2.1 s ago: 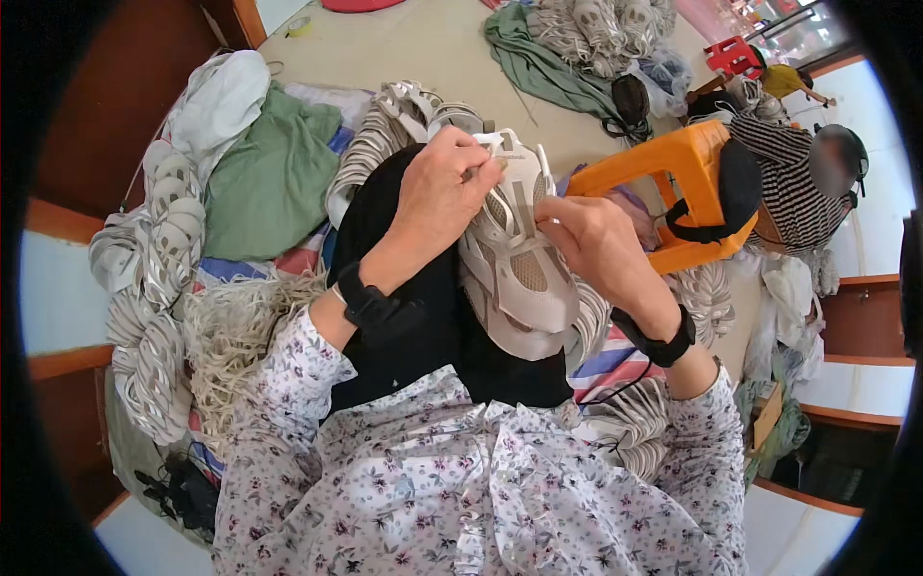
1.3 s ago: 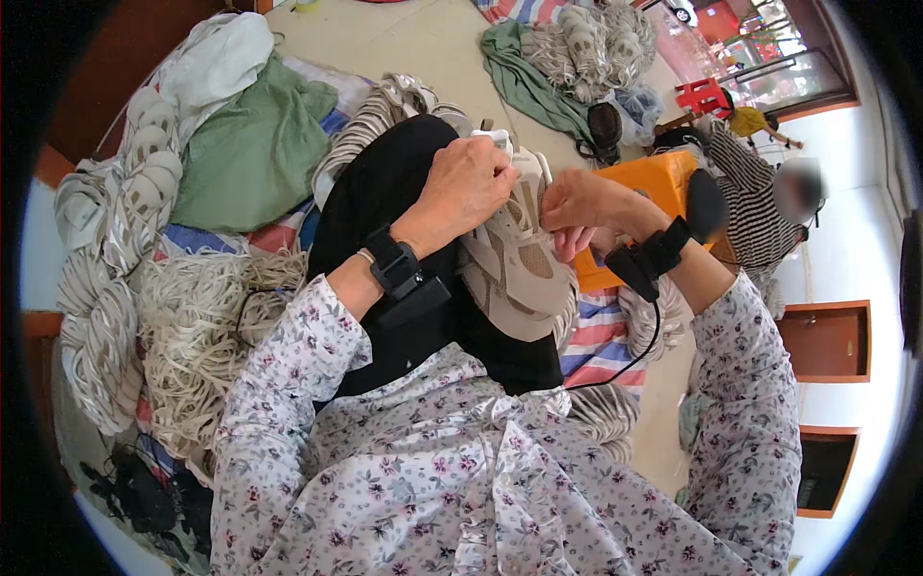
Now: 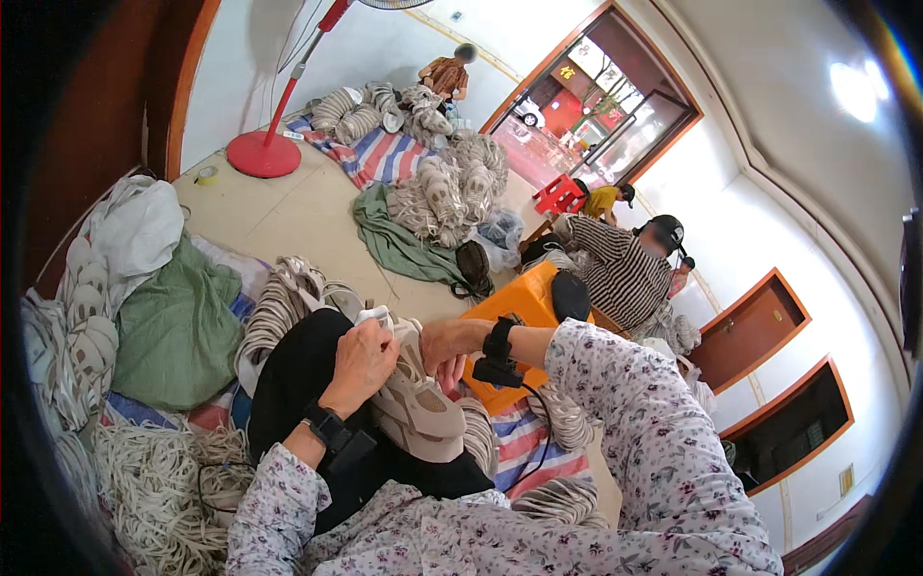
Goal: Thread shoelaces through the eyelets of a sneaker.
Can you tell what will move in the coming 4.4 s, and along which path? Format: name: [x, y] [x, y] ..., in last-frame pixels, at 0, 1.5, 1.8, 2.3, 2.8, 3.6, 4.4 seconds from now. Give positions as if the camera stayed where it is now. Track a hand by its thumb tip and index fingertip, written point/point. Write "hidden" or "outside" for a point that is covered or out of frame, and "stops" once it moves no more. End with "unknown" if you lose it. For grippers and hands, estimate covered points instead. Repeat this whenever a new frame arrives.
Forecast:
beige sneaker upper: [415, 396] [419, 394] [420, 392] [421, 391] [420, 389] [445, 396] [445, 396]
flat cream shoelace: [418, 382] [424, 381] [426, 379] [427, 362] [430, 371] [434, 330] [482, 286]
left hand: [395, 339]/[384, 347] [401, 339]/[390, 344] [399, 339]/[389, 343] [398, 336]/[385, 341] [396, 339]/[381, 342] [451, 194]/[452, 208] outside
right hand: [433, 376]/[436, 376] [440, 377]/[449, 377] [438, 373]/[443, 373] [438, 349]/[437, 350] [423, 297]/[426, 293] [485, 245]/[478, 251] [743, 214]/[733, 201]

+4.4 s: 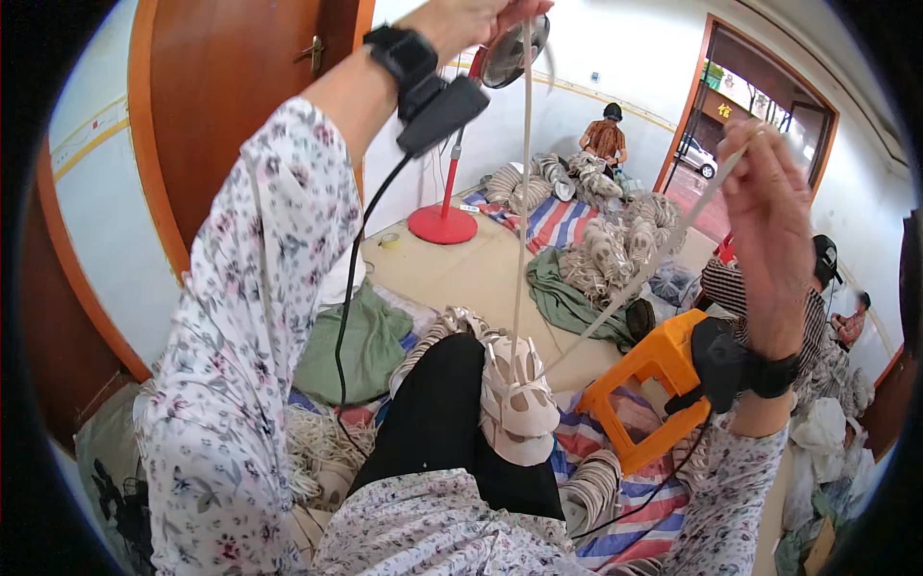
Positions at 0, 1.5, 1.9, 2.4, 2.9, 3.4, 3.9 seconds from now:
flat cream shoelace: [519, 288] [551, 368] [514, 373] [509, 375] [519, 378] [521, 379] [534, 343]
left hand: outside [563, 334]/[564, 325] [555, 312]/[564, 331] [545, 320]/[552, 340] [543, 332]/[539, 359] [541, 335]/[534, 360] [531, 347]/[538, 365]
right hand: [753, 149]/[735, 141] [625, 303]/[617, 299] [579, 307]/[570, 302] [560, 318]/[552, 310] [564, 320]/[555, 315] [557, 325]/[544, 324] [568, 313]/[558, 313]

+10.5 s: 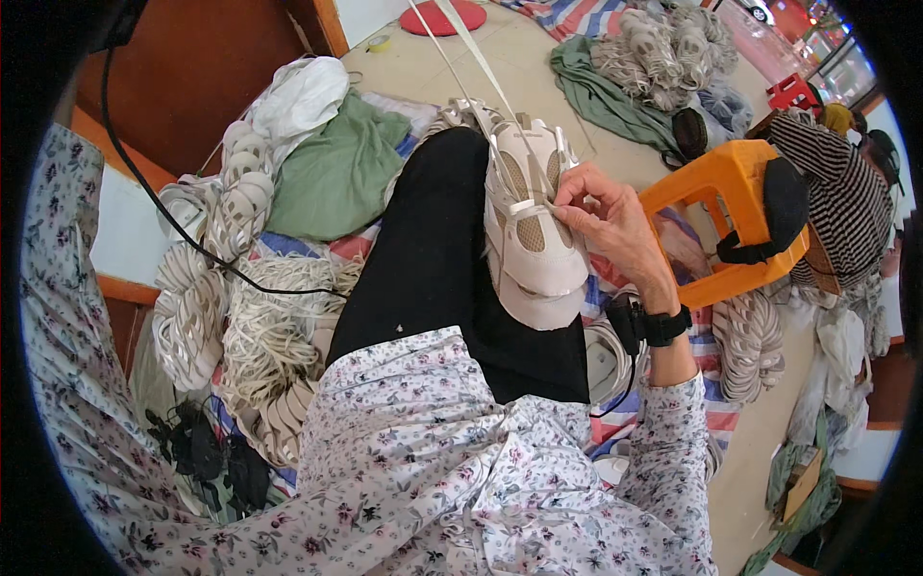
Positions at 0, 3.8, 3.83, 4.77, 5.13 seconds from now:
flat cream shoelace: [529, 187] [526, 197] [526, 197] [536, 204] [535, 207]
right hand: [559, 207]/[564, 208] [606, 210]/[599, 201] [586, 206]/[578, 195] [607, 166]/[608, 163] [606, 165]/[607, 166]

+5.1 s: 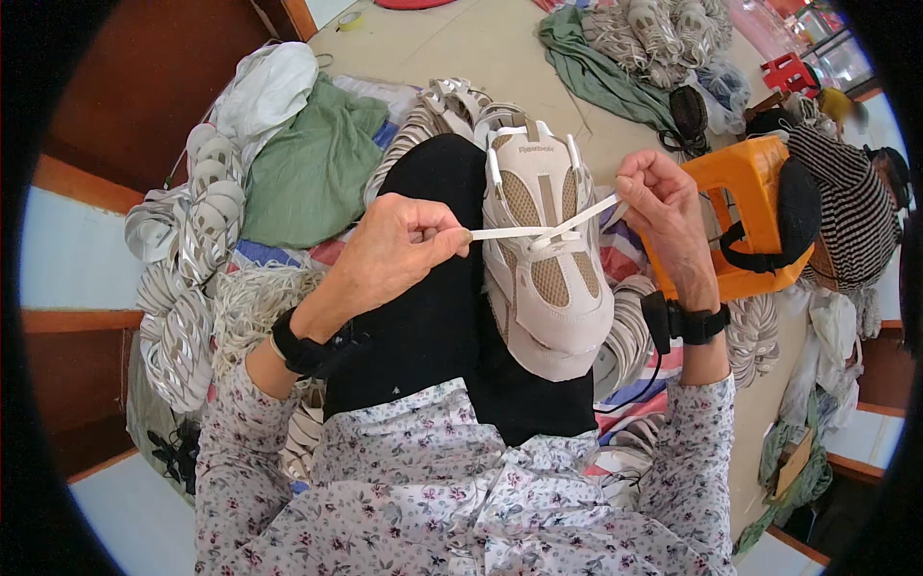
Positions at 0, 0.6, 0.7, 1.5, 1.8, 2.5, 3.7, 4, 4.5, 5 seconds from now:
flat cream shoelace: [542, 235] [535, 226] [538, 223] [544, 233] [552, 255] [537, 222] [531, 235] [485, 256] [483, 250] [494, 242]
left hand: [462, 234]/[457, 253] [179, 245]/[184, 246] [137, 261]/[148, 251] [54, 324]/[56, 306] [51, 322]/[43, 305] [448, 178]/[459, 193] [499, 234]/[490, 249] [489, 239]/[470, 245] [470, 239]/[456, 245] [476, 235]/[466, 243]
right hand: [623, 182]/[624, 181] [627, 282]/[627, 284] [637, 294]/[637, 300] [769, 369]/[768, 367] [788, 392]/[784, 393] [609, 225]/[602, 230] [579, 216]/[584, 208] [516, 225]/[505, 214] [501, 229]/[488, 224] [502, 226]/[497, 219]

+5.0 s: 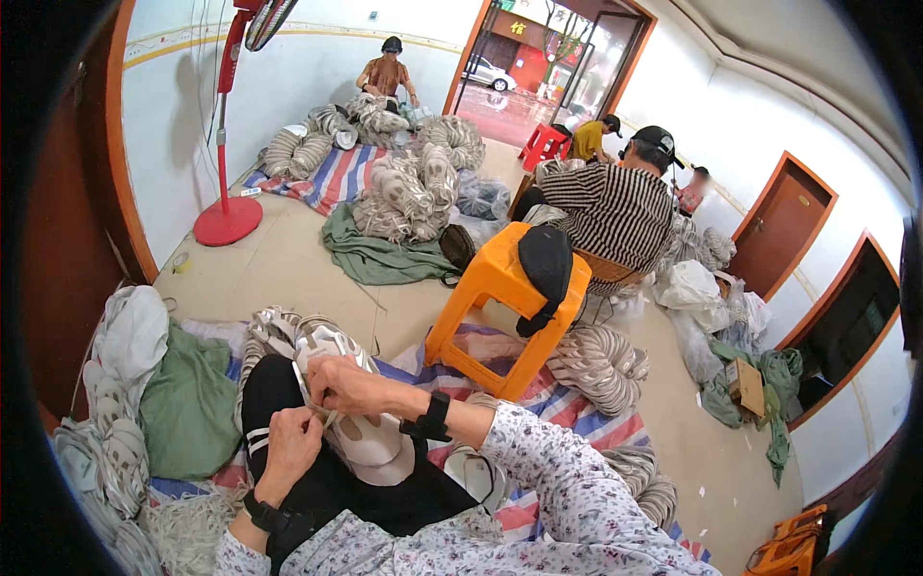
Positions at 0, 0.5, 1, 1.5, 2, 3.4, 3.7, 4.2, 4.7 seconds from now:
beige sneaker upper: [355, 410] [361, 414] [362, 407] [375, 402] [370, 407] [375, 414] [376, 416] [362, 416] [359, 416]
flat cream shoelace: [329, 418] [335, 417] [334, 415] [352, 387] [347, 396] [370, 396] [370, 398] [350, 393] [344, 402]
left hand: [314, 417]/[312, 426] [320, 422]/[320, 430] [322, 418]/[322, 425] [326, 411]/[319, 416] [341, 419]/[330, 413] [330, 417]/[324, 412] [330, 409]/[322, 393] [328, 414]/[325, 402] [325, 413]/[324, 403]
right hand: [329, 405]/[324, 402] [334, 405]/[327, 402] [339, 404]/[332, 400] [420, 275]/[415, 270] [360, 378]/[359, 373] [570, 173]/[572, 164] [592, 143]/[587, 131] [424, 284]/[415, 272] [351, 386]/[350, 379]

